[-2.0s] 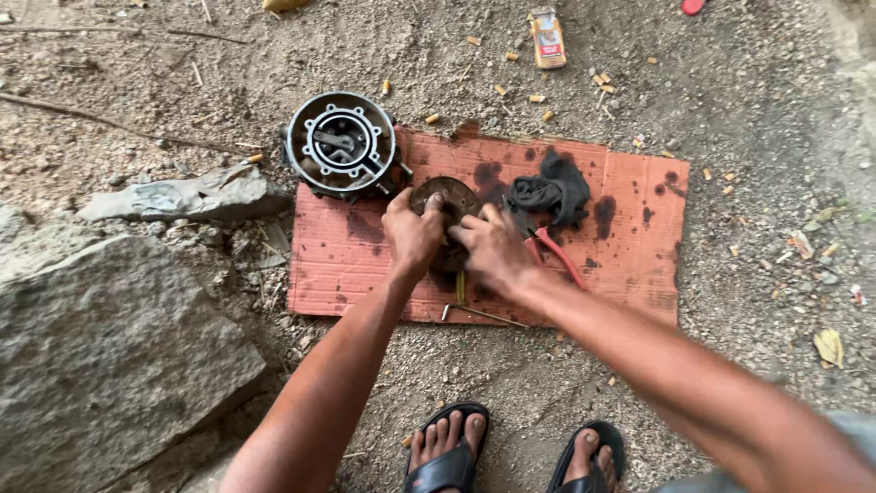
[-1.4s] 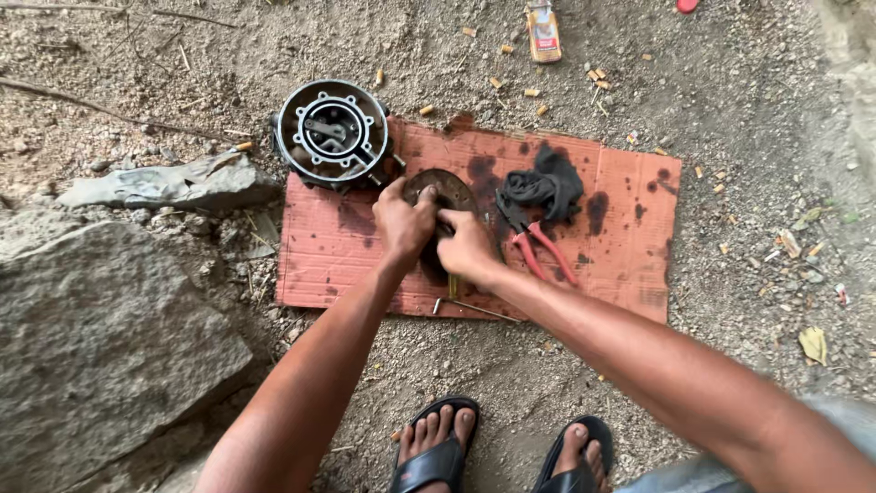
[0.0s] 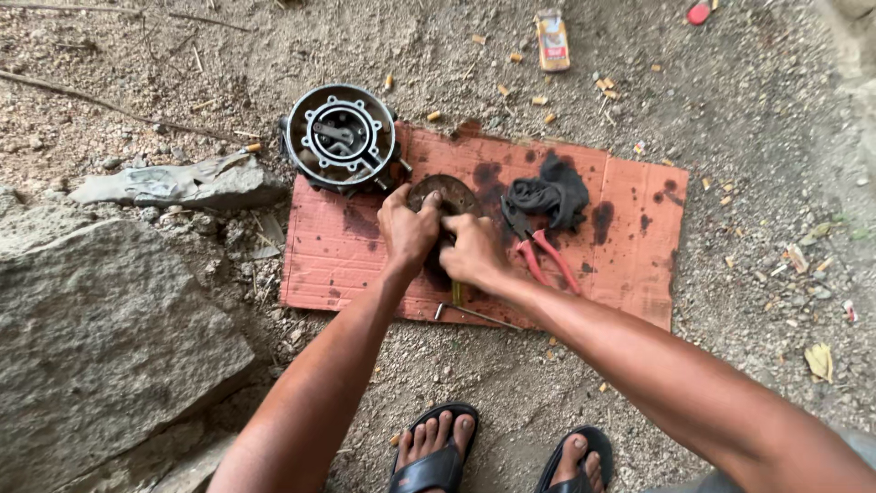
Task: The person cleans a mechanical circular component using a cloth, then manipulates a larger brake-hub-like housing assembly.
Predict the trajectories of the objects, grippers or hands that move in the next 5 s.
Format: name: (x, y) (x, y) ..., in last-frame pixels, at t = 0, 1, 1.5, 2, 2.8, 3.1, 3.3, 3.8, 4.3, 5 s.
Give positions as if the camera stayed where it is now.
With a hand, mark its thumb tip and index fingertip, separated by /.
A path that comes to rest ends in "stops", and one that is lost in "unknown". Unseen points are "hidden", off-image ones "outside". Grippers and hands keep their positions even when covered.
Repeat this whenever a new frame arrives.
round rusty metal cover plate: (441, 218) (440, 214) (452, 218) (467, 183) (469, 180) stops
left hand: (436, 194)/(409, 185) (438, 190)/(405, 179) (455, 186)/(423, 170) (469, 155)/(462, 142) (477, 144)/(454, 144) (468, 150)/(456, 144) (464, 150)/(449, 150) stops
right hand: (465, 248)/(451, 228) (463, 244)/(445, 225) (472, 217)/(460, 227) (496, 207)/(478, 203) (502, 204)/(478, 196) (472, 205)/(464, 193) (487, 195)/(478, 202) (510, 201)/(481, 199) (508, 196)/(484, 192) (467, 209)/(467, 205)

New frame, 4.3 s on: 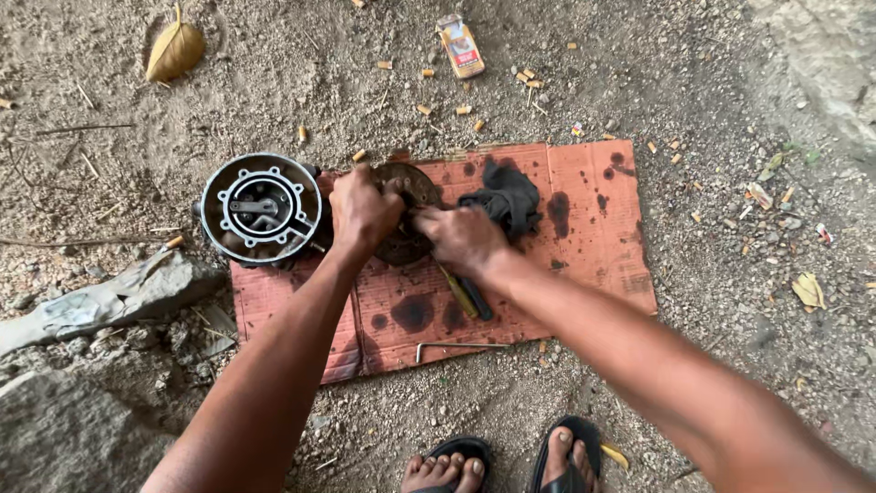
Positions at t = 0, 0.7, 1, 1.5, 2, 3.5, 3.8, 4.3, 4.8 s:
left hand: (389, 184)/(379, 183) (388, 182)/(372, 183) (387, 180)/(371, 186) (383, 181)/(369, 183) (386, 181)/(369, 179) (422, 189)/(407, 177) (416, 190)/(398, 169) (415, 186)/(397, 173) (410, 183)/(401, 162)
right hand: (445, 217)/(422, 218) (408, 240)/(408, 234) (430, 232)/(416, 221) (428, 238)/(412, 232) (411, 241)/(405, 215) (435, 234)/(423, 229) (448, 237)/(431, 233) (443, 236)/(433, 236) (439, 229)/(438, 239)

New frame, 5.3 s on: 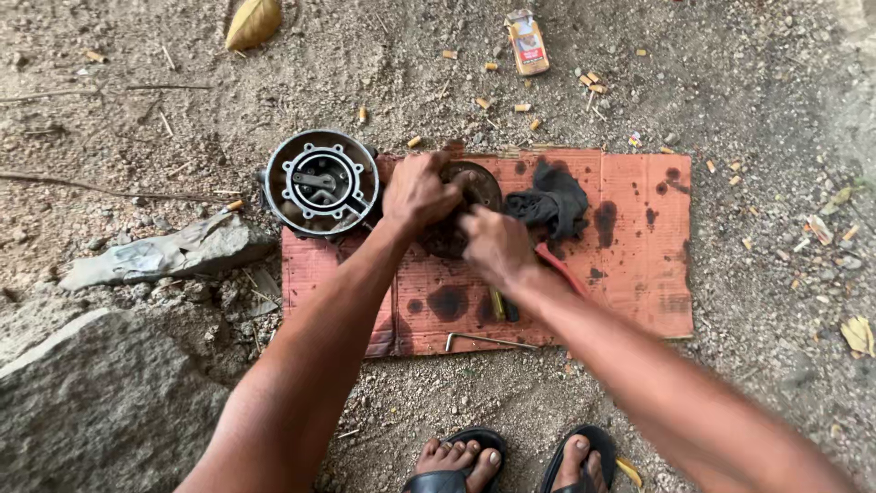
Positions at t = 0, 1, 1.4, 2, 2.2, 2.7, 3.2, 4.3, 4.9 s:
right hand: (476, 222)/(466, 226) (491, 218)/(469, 211) (485, 221)/(476, 225) (470, 242)/(468, 242) (497, 226)/(492, 224) (490, 237)/(486, 237) (475, 240)/(462, 233) (453, 237)/(453, 229) (473, 233)/(462, 228)

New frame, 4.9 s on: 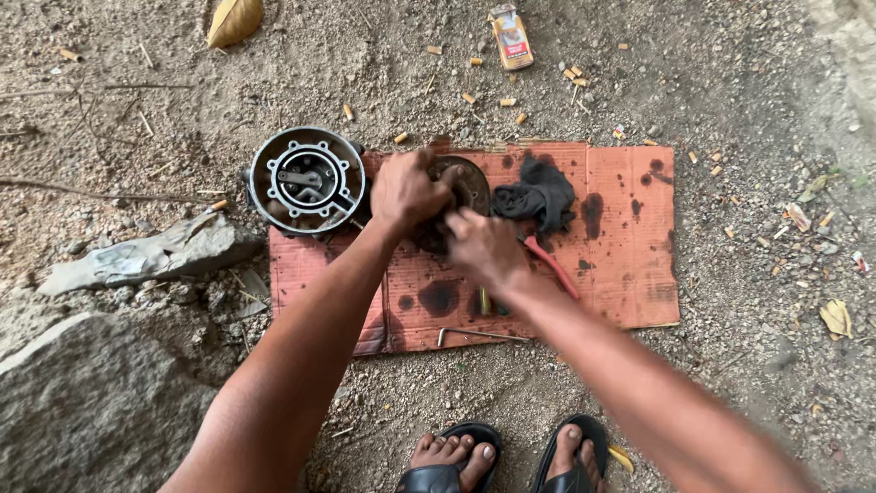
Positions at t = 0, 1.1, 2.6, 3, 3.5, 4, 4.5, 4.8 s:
round rusty metal cover plate: (448, 204) (444, 211) (447, 212) (462, 208) (470, 215) (429, 219) (435, 217) (440, 209)
small red sandpaper piece: hidden hidden hidden (529, 228) (534, 216) (503, 216) (473, 215) (478, 220)
left hand: (456, 174)/(435, 165) (454, 178)/(436, 163) (455, 169)/(437, 162) (414, 178)/(432, 187) (425, 189)/(447, 195) (430, 183)/(413, 171) (443, 171)/(444, 144) (428, 196)/(433, 156)
right hand: (465, 230)/(454, 224) (474, 223)/(466, 233) (514, 216)/(507, 210) (537, 237)/(531, 232) (548, 226)/(535, 211) (494, 212)/(479, 197) (469, 209)/(461, 183) (482, 215)/(478, 187)

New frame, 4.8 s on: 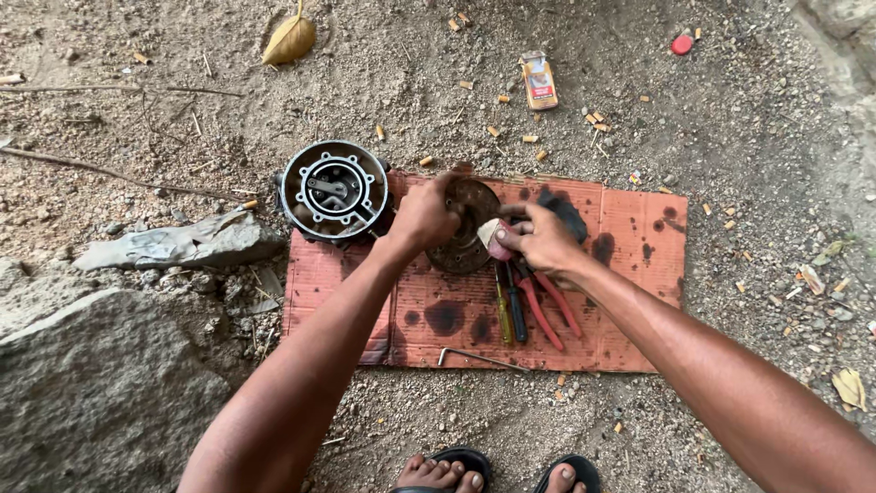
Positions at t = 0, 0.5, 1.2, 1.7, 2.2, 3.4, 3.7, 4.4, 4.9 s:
small red sandpaper piece: (495, 240) (478, 231) (470, 240) hidden hidden (495, 223) (495, 223) (497, 222) (504, 209)
left hand: (449, 212)/(457, 176) (445, 217)/(442, 189) (446, 215)/(442, 188) (451, 214)/(445, 188) (449, 217)/(443, 187) (451, 211)/(442, 185) (452, 216)/(441, 182) (457, 211)/(441, 185) (486, 190)/(469, 173)
right hand: (499, 235)/(498, 209) (474, 225)/(480, 211) (478, 227)/(489, 218) (482, 219)/(483, 214) (482, 222)/(482, 219) (493, 225)/(492, 217) (492, 234)/(474, 223) (495, 236)/(499, 220) (502, 218)/(503, 195)

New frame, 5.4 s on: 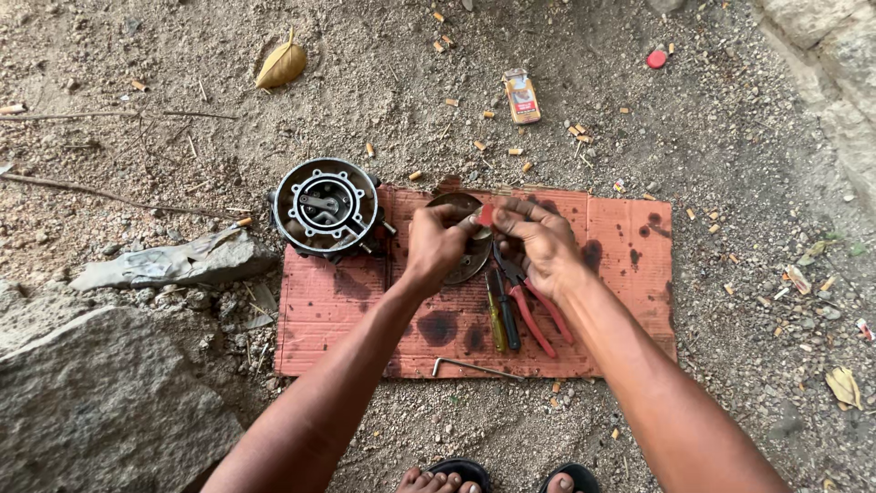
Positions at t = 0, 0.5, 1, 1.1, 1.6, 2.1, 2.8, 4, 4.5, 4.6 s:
small red sandpaper piece: (483, 219) (493, 226) (480, 228) (481, 228) (469, 231) hidden hidden hidden hidden hidden
left hand: (472, 223)/(475, 216) (468, 230)/(486, 225) (471, 230)/(475, 235) (474, 236)/(481, 240) (443, 197)/(435, 194) (450, 206)/(444, 201) (454, 210)/(440, 217) (453, 208)/(439, 209) stops
right hand: (501, 216)/(502, 204) (493, 229)/(500, 223) (489, 223)/(487, 226) (489, 224)/(488, 222) (469, 229)/(472, 226) (459, 270)/(458, 259) (469, 265)/(457, 260) (464, 261)/(463, 272) (451, 272)/(456, 260) (461, 263)/(459, 257)

